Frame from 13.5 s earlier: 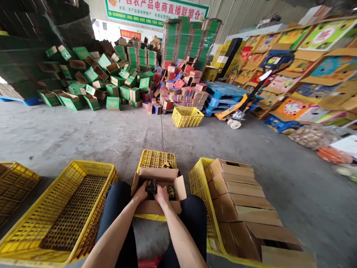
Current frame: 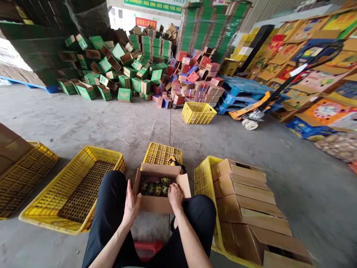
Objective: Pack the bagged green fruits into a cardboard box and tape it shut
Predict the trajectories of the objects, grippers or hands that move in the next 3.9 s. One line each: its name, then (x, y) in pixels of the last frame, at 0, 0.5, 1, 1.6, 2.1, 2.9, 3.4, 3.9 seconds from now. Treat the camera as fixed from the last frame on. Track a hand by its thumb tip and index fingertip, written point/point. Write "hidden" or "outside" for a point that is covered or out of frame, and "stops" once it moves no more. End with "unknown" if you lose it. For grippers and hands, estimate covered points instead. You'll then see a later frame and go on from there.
left hand: (137, 192)/(128, 179) (136, 181)/(136, 175) (136, 183)/(134, 177) (146, 183)/(151, 174) (154, 189)/(154, 182) (155, 191)/(157, 182) (155, 189)/(159, 185) (142, 196)/(144, 193)
right hand: (172, 187)/(169, 186) (148, 183)/(144, 178) (162, 188)/(162, 178) (168, 188)/(167, 184) (168, 191)/(167, 186) (167, 192)/(169, 186) (163, 189)/(163, 186) (178, 202)/(176, 197)

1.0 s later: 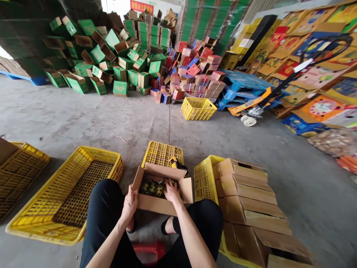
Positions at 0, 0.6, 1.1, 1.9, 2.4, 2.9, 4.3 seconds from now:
left hand: (136, 188)/(134, 182) (147, 188)/(152, 178) (156, 192)/(155, 184) (156, 194)/(158, 185) (156, 192)/(160, 187) (143, 203)/(145, 199) (141, 196)/(142, 190)
right hand: (164, 191)/(163, 180) (170, 191)/(169, 186) (170, 195)/(169, 188) (169, 196)/(171, 188) (165, 193)/(164, 189) (182, 208)/(179, 201) (186, 200)/(184, 207)

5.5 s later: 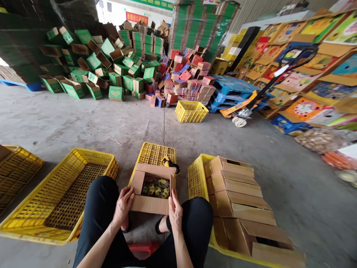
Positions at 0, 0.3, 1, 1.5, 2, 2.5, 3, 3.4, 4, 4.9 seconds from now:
right hand: (170, 197)/(170, 189) (168, 198)/(169, 190) (168, 199)/(168, 191) (177, 205)/(169, 192) (172, 201)/(170, 192) (171, 197)/(170, 192) (172, 192)/(171, 191) stops

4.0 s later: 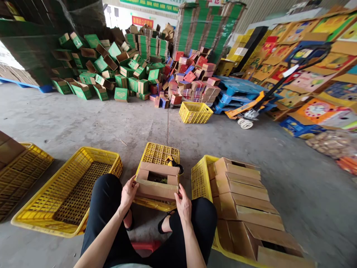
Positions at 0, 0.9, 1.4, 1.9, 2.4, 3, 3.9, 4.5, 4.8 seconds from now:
left hand: (137, 183)/(136, 176) (137, 183)/(139, 176) (137, 183)/(140, 179) (136, 184)/(141, 177) (143, 175)/(142, 176) (142, 173)/(141, 178) (140, 176)/(139, 176) (139, 177)/(139, 175) (138, 179)/(138, 176)
right hand: (176, 193)/(178, 185) (176, 192)/(175, 187) (177, 187)/(177, 173) (178, 188)/(178, 175) (179, 189)/(177, 178) (178, 185)/(176, 180) (178, 182)/(176, 179) (176, 182)/(177, 180) (176, 182)/(176, 184)

